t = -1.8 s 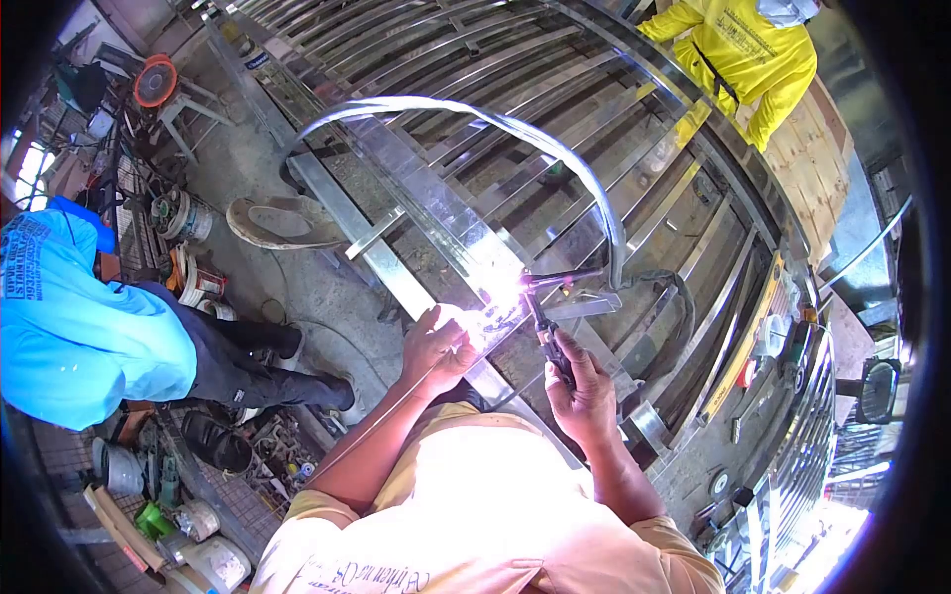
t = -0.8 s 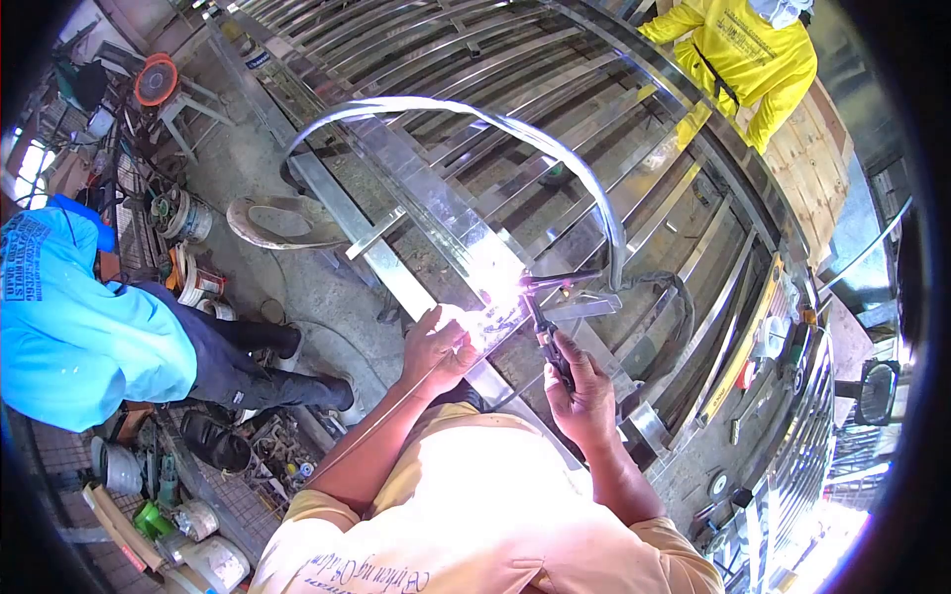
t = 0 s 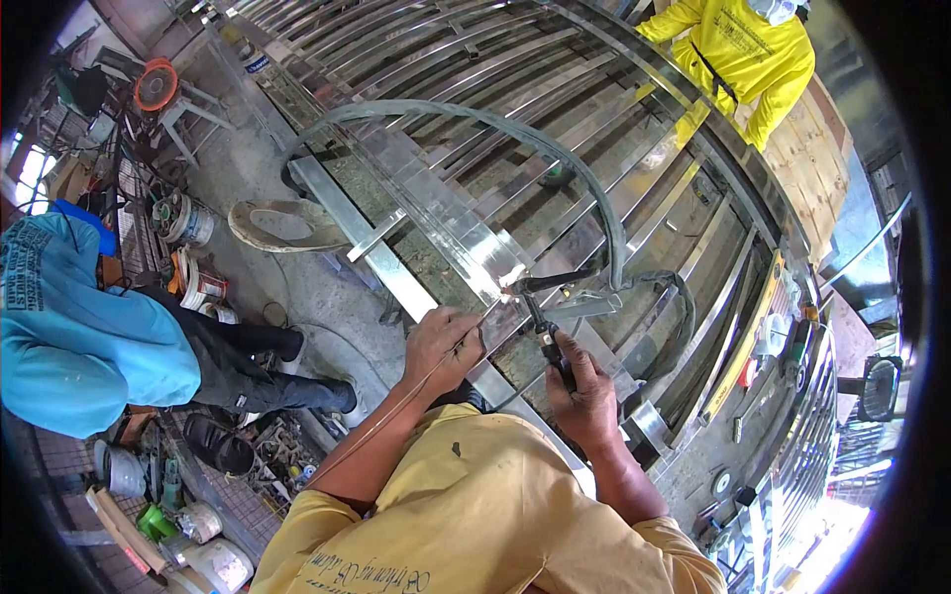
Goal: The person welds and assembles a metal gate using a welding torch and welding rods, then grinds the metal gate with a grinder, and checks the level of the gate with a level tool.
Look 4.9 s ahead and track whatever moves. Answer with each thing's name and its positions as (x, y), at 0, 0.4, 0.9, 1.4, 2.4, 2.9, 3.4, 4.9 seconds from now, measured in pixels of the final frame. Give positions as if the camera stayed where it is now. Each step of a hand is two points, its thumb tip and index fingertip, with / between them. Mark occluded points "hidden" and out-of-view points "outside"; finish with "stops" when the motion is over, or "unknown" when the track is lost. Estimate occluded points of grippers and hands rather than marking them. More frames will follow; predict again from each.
black TIG welding torch: (542, 325) (543, 326) (543, 326) (541, 326) (587, 317) (604, 306) (662, 337) (645, 373)
thin metal welding rod: (413, 389) (414, 389) (414, 389) (415, 389) (417, 385) (410, 385) (425, 302) (435, 290)
left hand: (472, 335)/(476, 318) (476, 337)/(472, 333) (474, 335)/(478, 319) (472, 339)/(475, 327) (474, 334)/(477, 318) (475, 341)/(479, 321) (474, 296)/(474, 291) (429, 274)/(440, 276)
right hand: (550, 375)/(559, 335) (549, 374)/(559, 333) (551, 374)/(561, 333) (550, 374)/(558, 332) (591, 361)/(612, 325) (603, 351)/(627, 316) (650, 381)/(682, 350) (637, 414)/(666, 382)

